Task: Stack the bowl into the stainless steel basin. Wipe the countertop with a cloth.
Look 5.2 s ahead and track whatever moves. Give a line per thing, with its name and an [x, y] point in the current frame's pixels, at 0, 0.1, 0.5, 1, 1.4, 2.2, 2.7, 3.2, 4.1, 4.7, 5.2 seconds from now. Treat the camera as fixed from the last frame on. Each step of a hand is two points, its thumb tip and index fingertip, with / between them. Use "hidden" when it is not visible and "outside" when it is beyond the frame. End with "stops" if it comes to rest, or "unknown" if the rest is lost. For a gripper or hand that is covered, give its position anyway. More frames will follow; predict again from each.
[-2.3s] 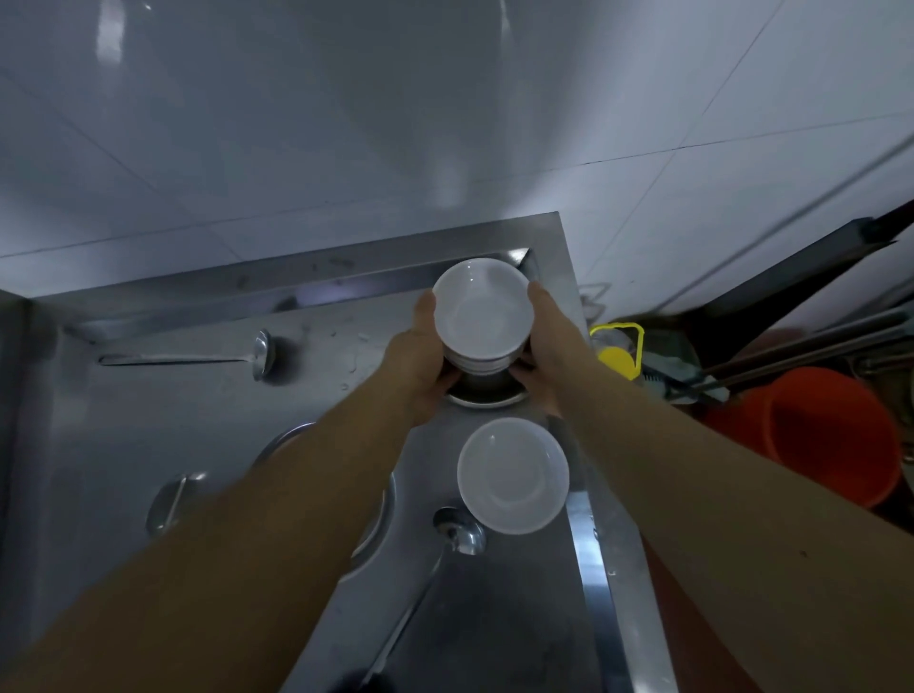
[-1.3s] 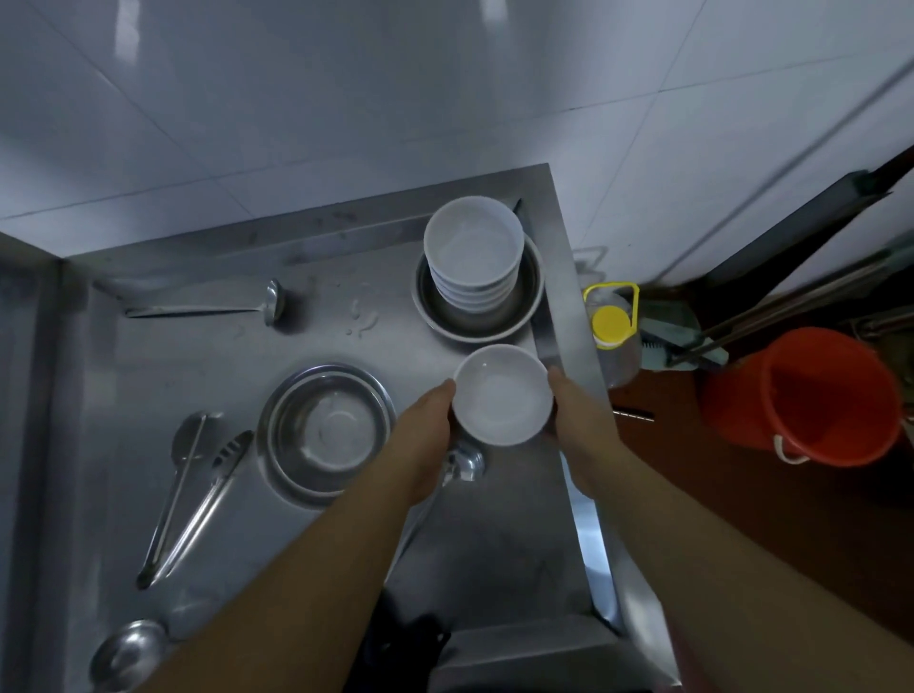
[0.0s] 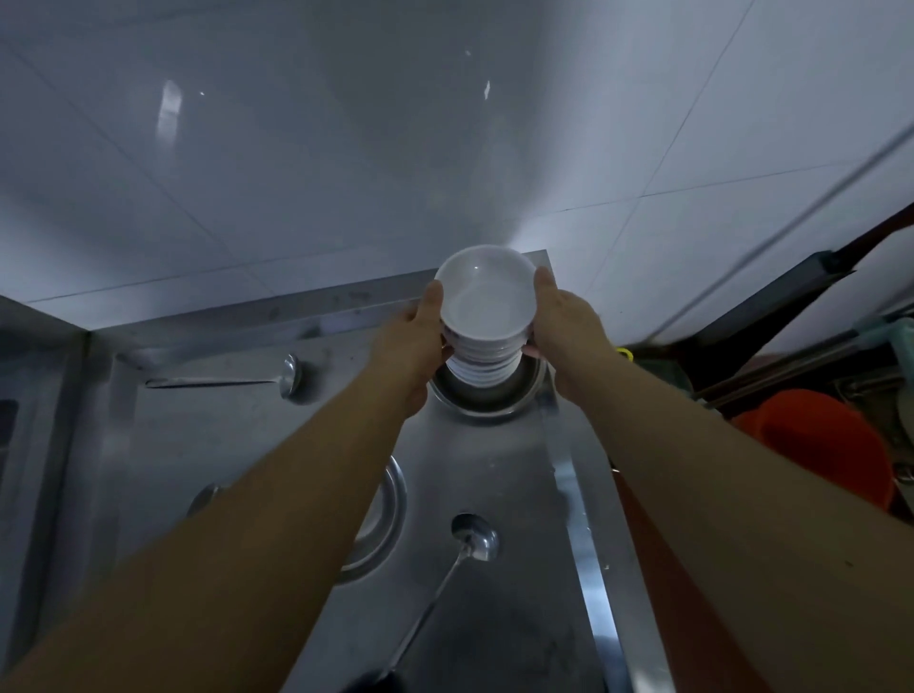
dark cloth with purple patches: [374, 684] [374, 684] [374, 684] [374, 684] [374, 684] [374, 684] [374, 684] [395, 686] [465, 675] [452, 553] [482, 661]
steel ladle: [446, 582] [446, 582] [446, 582] [446, 582] [446, 582] [397, 551] [345, 510] [257, 603] [259, 635] stops
left hand: [435, 285]/[443, 306] [434, 289]/[442, 308] [428, 290]/[447, 314] [414, 569]/[399, 548] [415, 663]/[406, 649] [374, 597]/[378, 587] [326, 557]/[334, 561] [189, 665]/[209, 647] outside/[221, 665] outside/[211, 674] outside/[266, 657]
right hand: [541, 265]/[523, 300] [539, 271]/[519, 305] [546, 276]/[522, 313] [510, 526]/[513, 530] [486, 659]/[502, 631] [462, 692]/[475, 676] [415, 691]/[427, 687] [375, 681]/[393, 674] outside [347, 606]/[372, 557] outside/[413, 685]

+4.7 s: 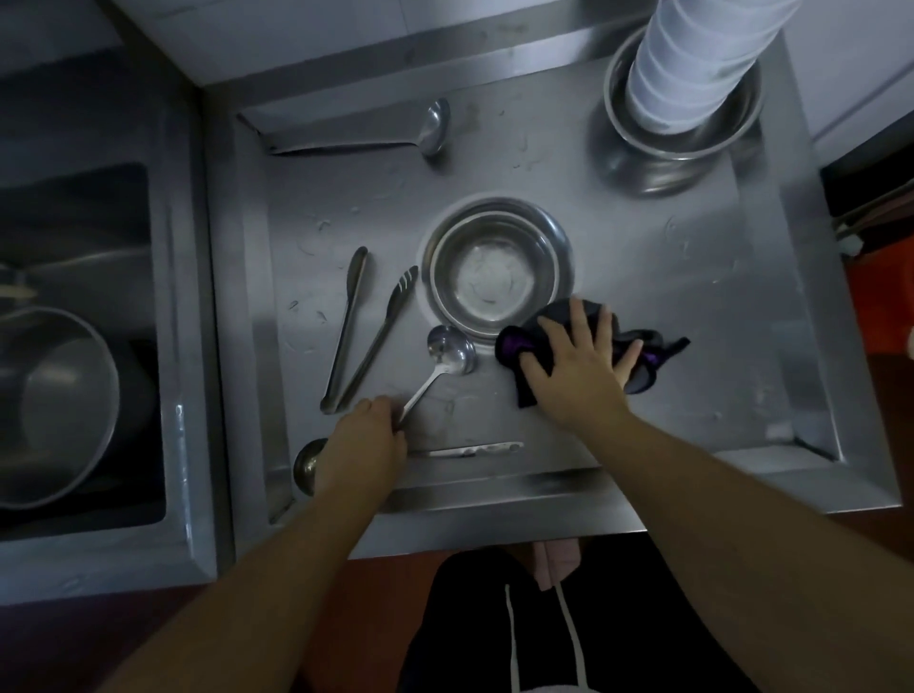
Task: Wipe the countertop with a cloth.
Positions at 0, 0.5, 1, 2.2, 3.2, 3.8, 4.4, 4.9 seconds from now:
dark cloth with purple patches: [583, 351] [610, 447] [680, 448] [691, 423] [515, 143] [515, 130] [561, 212] [610, 348]
left hand: [396, 430]/[390, 415] [460, 435]/[455, 391] [553, 417]/[542, 383] [593, 331]/[573, 313] [455, 208]/[447, 195] [427, 210]/[418, 199] [437, 213]/[431, 207] [489, 254]/[482, 236]
right hand: [526, 355]/[537, 320] [589, 469]/[584, 433] [679, 465]/[668, 421] [714, 426]/[679, 381] [486, 120]/[491, 78] [482, 118]/[474, 78] [532, 199]/[525, 168] [601, 337]/[587, 300]

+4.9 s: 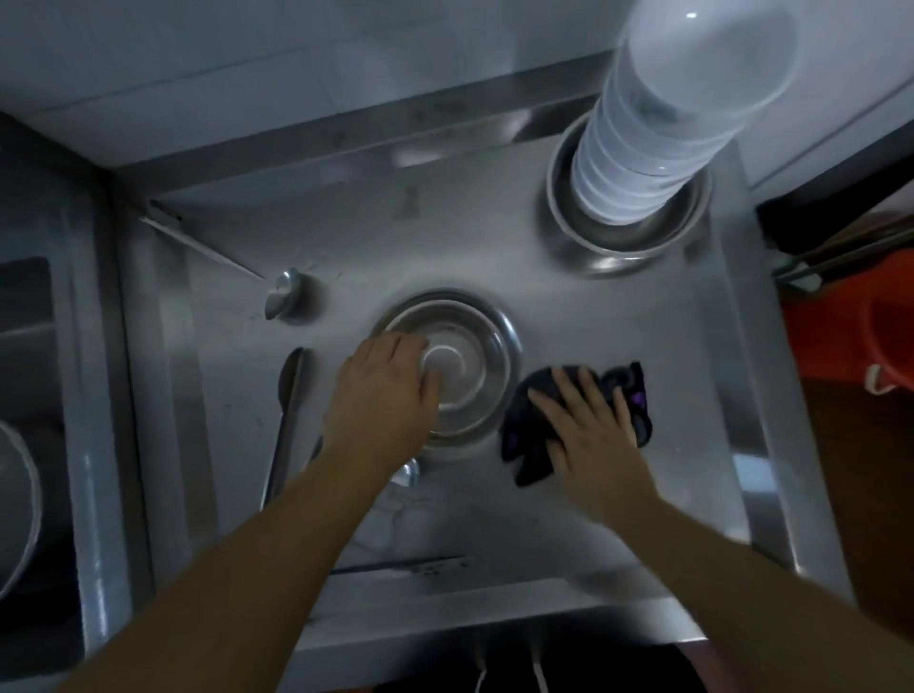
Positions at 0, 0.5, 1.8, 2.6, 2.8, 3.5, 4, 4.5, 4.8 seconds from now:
deep stainless steel basin: [624, 219] [624, 219] [595, 227] [459, 242] [458, 245] [502, 230] [582, 216] [592, 215] [592, 215]
dark cloth with purple patches: [571, 417] [656, 456] [623, 363] [607, 224] [602, 152] [589, 389] [599, 444] [535, 358] [458, 220]
left hand: [426, 373]/[419, 348] [504, 398]/[494, 373] [549, 249]/[559, 235] [407, 267]/[419, 253] [407, 265]/[418, 251] [459, 250]/[467, 238] [543, 235]/[546, 222] [446, 271]/[438, 261] [360, 289]/[358, 270]
right hand: [553, 441]/[538, 396] [658, 496]/[628, 444] [613, 375]/[607, 326] [587, 226]/[584, 184] [580, 150]/[591, 99] [577, 403]/[562, 351] [592, 460]/[581, 402] [521, 372]/[506, 333] [434, 221]/[436, 180]

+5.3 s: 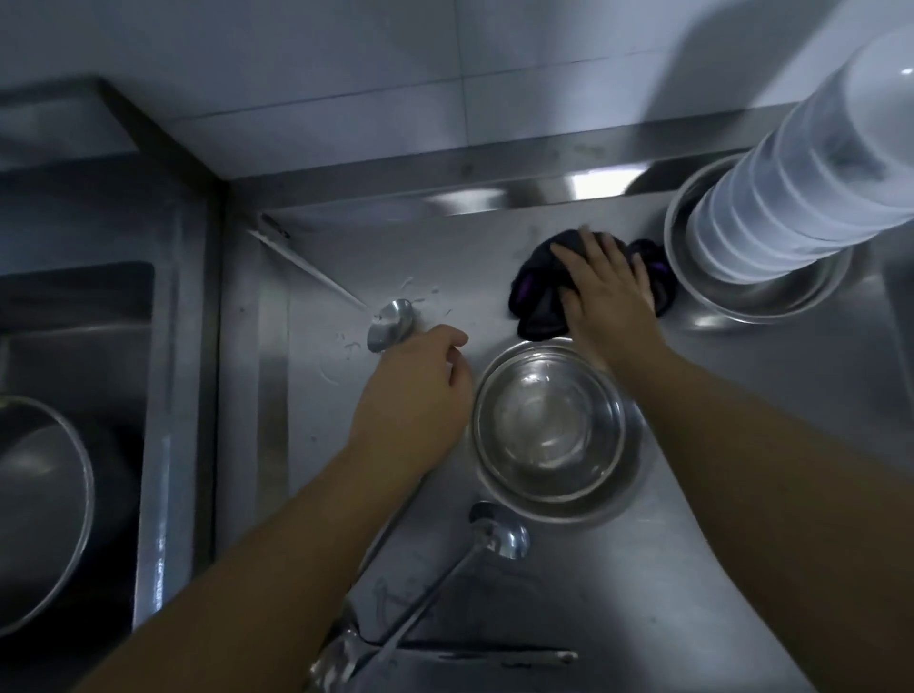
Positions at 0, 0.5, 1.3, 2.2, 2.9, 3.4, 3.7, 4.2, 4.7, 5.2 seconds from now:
dark cloth with purple patches: [586, 283] [690, 547] outside outside stops
steel ladle: [446, 580] [446, 580] [446, 580] [446, 580] [444, 568] [591, 547] [738, 511] [739, 490] [752, 500] [752, 493]
left hand: [456, 352]/[462, 331] [564, 432]/[568, 404] [672, 620]/[661, 571] [365, 685]/[372, 638] [272, 679]/[292, 628] [382, 627]/[393, 580] [485, 614]/[495, 560] [545, 615]/[544, 563] [462, 646]/[468, 595] outside/[278, 669]
right hand: [566, 293]/[557, 252] [649, 549]/[635, 490] outside/[784, 625] [488, 641]/[486, 663] [422, 597]/[413, 606] [581, 583]/[567, 588] [727, 538]/[720, 546] [738, 515]/[725, 521] [759, 534]/[765, 524] [445, 635]/[452, 651]

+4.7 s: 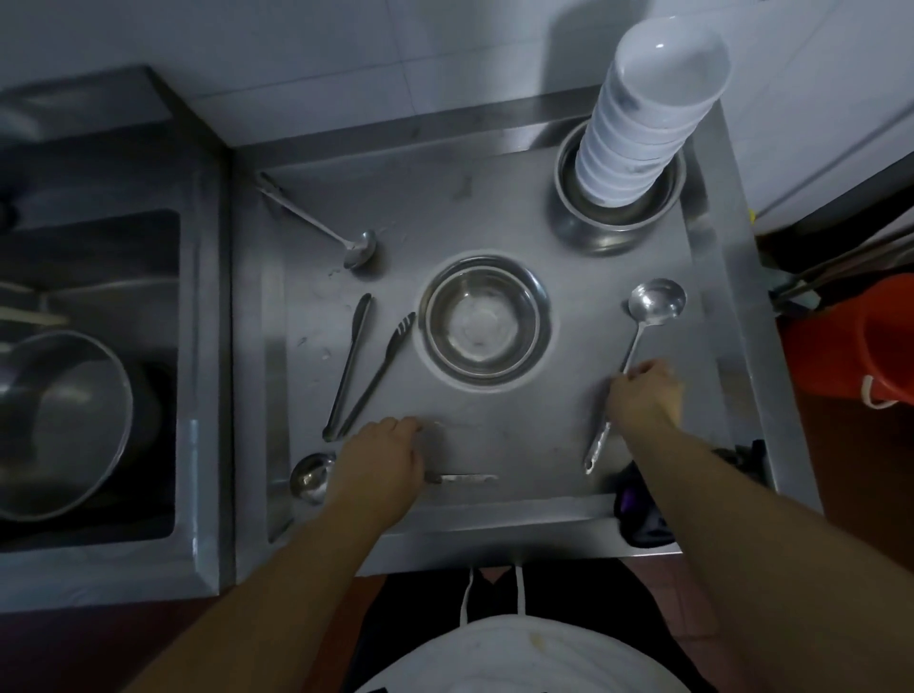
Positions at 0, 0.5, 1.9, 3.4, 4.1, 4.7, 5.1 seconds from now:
steel ladle: [326, 477] [356, 485] [401, 436] [627, 356] stops
steel ladle: [323, 227] [323, 227] [323, 227] [323, 227] [323, 227] [306, 218] [325, 226]
left hand: [411, 443]/[417, 419] [275, 488]/[286, 473] [302, 490]/[311, 463] [443, 464]/[445, 436] [319, 399]/[326, 382] [267, 356]/[277, 343] [283, 365]/[292, 345]
right hand: [626, 381]/[633, 377] [404, 459]/[409, 469] [438, 451]/[433, 466] [620, 368]/[619, 374] [460, 301]/[464, 307] [297, 220]/[295, 226] [310, 200]/[322, 213]

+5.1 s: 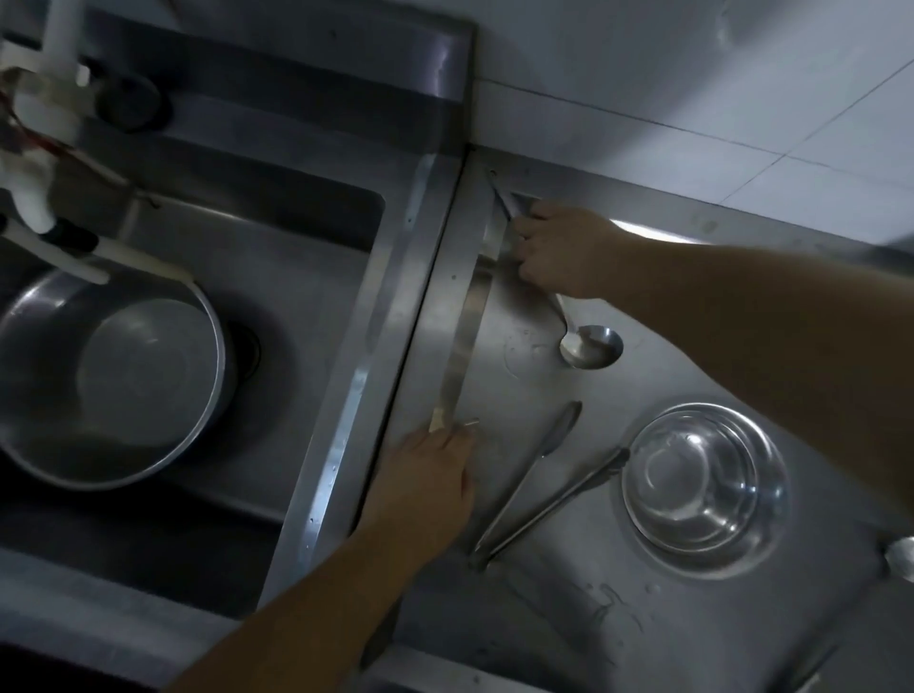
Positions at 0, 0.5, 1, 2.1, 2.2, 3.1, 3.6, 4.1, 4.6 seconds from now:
steel ladle: [550, 290] [656, 310] [810, 484] [849, 618] [852, 617] [869, 629] stops
steel tongs: [543, 484] [543, 484] [543, 484] [543, 484] [543, 484] [559, 488] [551, 475] [651, 499] [825, 584]
left hand: [463, 467]/[472, 435] [488, 514]/[496, 477] [601, 581]/[601, 544] [705, 689]/[701, 640] outside/[693, 646] [529, 572]/[509, 543] [528, 539]/[497, 496] [632, 566]/[596, 544] [802, 645]/[766, 619]
right hand: [555, 257]/[554, 274] [680, 301]/[669, 308] [816, 535]/[800, 543] [835, 636]/[840, 631] [838, 635]/[842, 630] [783, 622]/[777, 621] [627, 576]/[632, 576] [761, 642]/[749, 643] outside

